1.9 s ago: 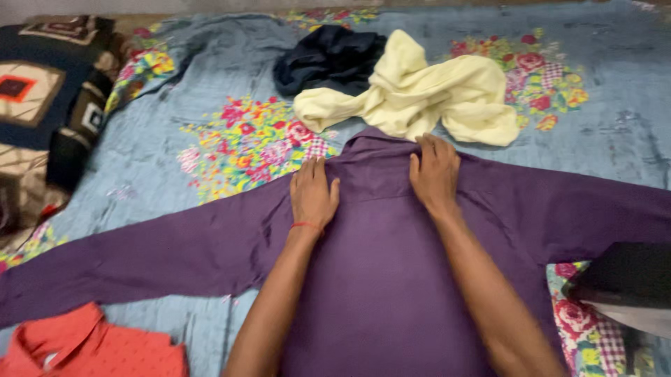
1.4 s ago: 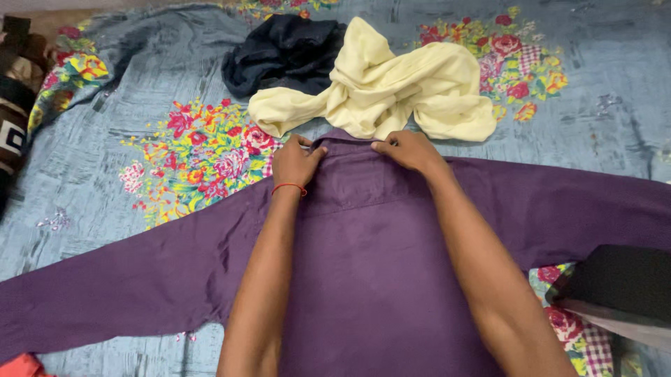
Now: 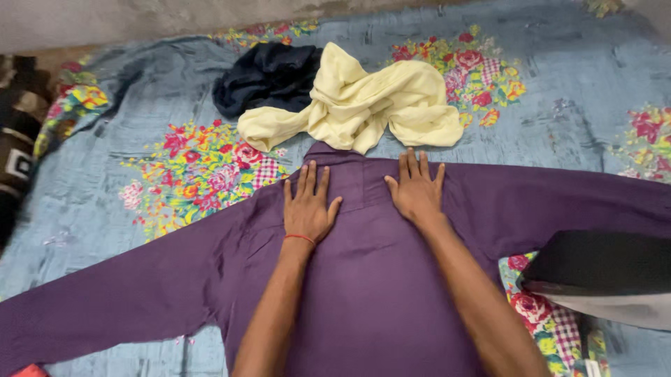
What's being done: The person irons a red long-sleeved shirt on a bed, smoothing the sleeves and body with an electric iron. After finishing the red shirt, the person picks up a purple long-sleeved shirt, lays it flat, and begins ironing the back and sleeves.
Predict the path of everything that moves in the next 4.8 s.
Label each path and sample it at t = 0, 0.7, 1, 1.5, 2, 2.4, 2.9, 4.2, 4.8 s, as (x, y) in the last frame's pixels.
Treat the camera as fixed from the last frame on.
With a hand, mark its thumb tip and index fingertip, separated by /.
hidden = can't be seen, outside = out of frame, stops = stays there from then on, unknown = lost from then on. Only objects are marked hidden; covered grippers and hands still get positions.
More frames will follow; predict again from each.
black and white electric iron: (603, 276) (603, 276) (603, 276) (603, 276) (603, 276) (603, 276) (603, 276) (395, 231) (420, 214)
left hand: (341, 198)/(325, 166) (329, 256)/(311, 220) (273, 336)/(241, 302) outside outside/(312, 365) outside outside (358, 241)/(347, 209) (356, 238)/(345, 206)
right hand: (387, 177)/(404, 152) (351, 246)/(360, 210) (425, 290)/(439, 255) outside outside/(423, 338) outside outside (395, 211)/(385, 173) (424, 194)/(411, 157)

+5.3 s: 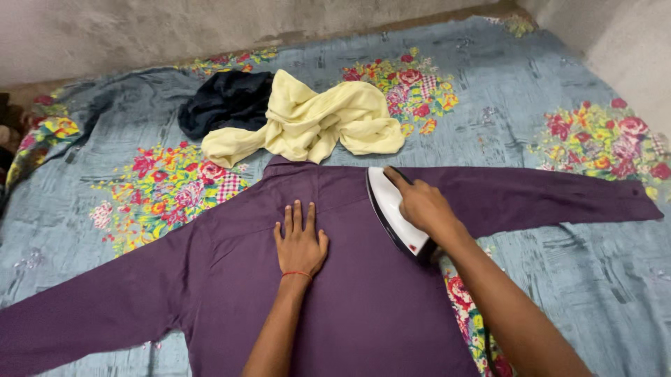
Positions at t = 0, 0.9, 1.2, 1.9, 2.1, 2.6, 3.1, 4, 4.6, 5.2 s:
black and white electric iron: (401, 213) (355, 209) (329, 212) (309, 204) (314, 219) (282, 210) (267, 235) (220, 234) (255, 242) (310, 240)
left hand: (321, 233)/(310, 204) (318, 223)/(297, 193) (314, 223)/(294, 194) (286, 222)/(269, 196) (270, 222)/(252, 198) (265, 223)/(249, 198) (237, 246)/(217, 221) (231, 241)/(207, 216) (255, 236)/(244, 209) (265, 234)/(252, 210)
right hand: (411, 198)/(387, 166) (363, 201)/(340, 168) (339, 199)/(313, 171) (320, 191)/(290, 167) (326, 212)/(298, 181) (297, 202)/(266, 174) (287, 223)/(256, 195) (239, 218)/(213, 184) (277, 222)/(251, 190) (330, 222)/(309, 186)

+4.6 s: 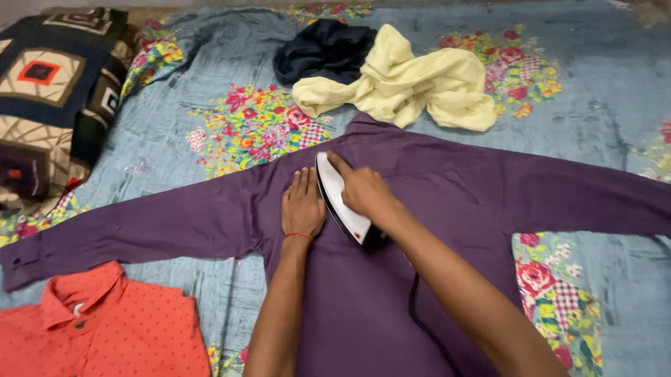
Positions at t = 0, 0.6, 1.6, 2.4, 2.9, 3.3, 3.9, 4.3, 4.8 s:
black and white electric iron: (347, 200) (398, 207) (451, 212) (490, 230) (475, 240) (459, 278) (424, 278) (413, 261) (374, 249)
left hand: (317, 196)/(311, 168) (327, 196)/(318, 170) (414, 232)/(401, 197) (408, 229)/(396, 200) (394, 253)/(380, 220) (379, 260)/(361, 228) (342, 273)/(325, 240) (325, 265)/(306, 233) (313, 273)/(292, 243)
right hand: (349, 185)/(329, 149) (403, 195)/(388, 154) (454, 200)/(445, 159) (499, 219)/(484, 175) (483, 233)/(471, 187) (462, 266)/(446, 219) (426, 268)/(411, 218) (415, 254)/(397, 205) (377, 240)/(361, 191)

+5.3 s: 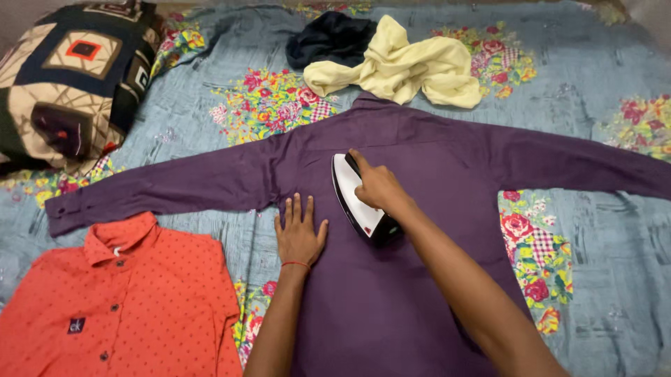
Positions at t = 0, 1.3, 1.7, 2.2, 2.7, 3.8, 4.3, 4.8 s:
black and white electric iron: (363, 196) (313, 231) (355, 251) (389, 254) (415, 229) (487, 239) (501, 237) (503, 290)
left hand: (325, 220)/(309, 196) (282, 220)/(274, 201) (316, 246)/(310, 214) (332, 239)/(309, 213) (391, 239)/(385, 206) (437, 247)/(419, 215) (432, 249)/(419, 216) (432, 270)/(419, 236)
right hand: (363, 189)/(353, 146) (309, 223)/(295, 180) (358, 245)/(339, 202) (399, 247)/(382, 206) (422, 221)/(411, 181) (491, 230)/(485, 187) (512, 229)/(502, 187) (510, 287)/(496, 239)

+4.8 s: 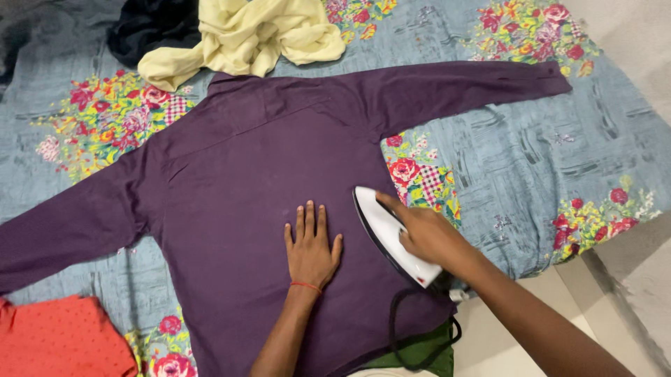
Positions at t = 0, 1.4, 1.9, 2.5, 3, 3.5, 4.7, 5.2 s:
black and white electric iron: (397, 237) (342, 267) (312, 282) (269, 300) (240, 355) outside (214, 291) (252, 293)
left hand: (339, 235)/(319, 207) (313, 282)/(290, 251) (297, 301)/(275, 270) (255, 319)/(228, 292) (203, 366)/(176, 351) outside (230, 328)/(195, 308) (235, 319)/(201, 302)
right hand: (404, 231)/(380, 190) (346, 262)/(316, 219) (312, 277)/(282, 234) (272, 299)/(237, 252) (243, 356)/(198, 313) outside/(162, 364) (219, 285)/(169, 255) (261, 287)/(215, 251)

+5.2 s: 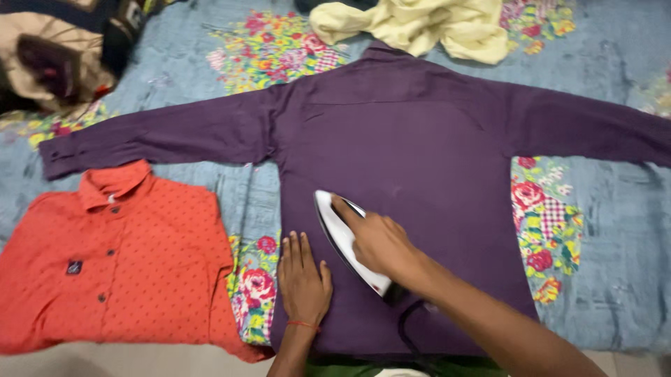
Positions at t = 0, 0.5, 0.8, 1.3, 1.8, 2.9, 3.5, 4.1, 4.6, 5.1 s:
black and white electric iron: (356, 243) (393, 235) (444, 294) (509, 320) (536, 334) (495, 311) (433, 320) (374, 325) (313, 316) (404, 293)
left hand: (322, 262)/(301, 234) (337, 255)/(315, 227) (337, 260)/(318, 230) (418, 296)/(410, 259) (417, 297)/(410, 260) (376, 285)/(366, 250) (326, 290)/(322, 256) (264, 290)/(250, 252) (253, 295)/(223, 265) (361, 306)/(356, 267)
right hand: (366, 241)/(338, 194) (399, 227)/(382, 181) (453, 289)/(440, 237) (513, 321)/(509, 266) (543, 338)/(539, 279) (507, 317)/(464, 267) (456, 339)/(400, 303) (391, 345)/(331, 312) (312, 313)/(285, 269) (407, 284)/(393, 237)

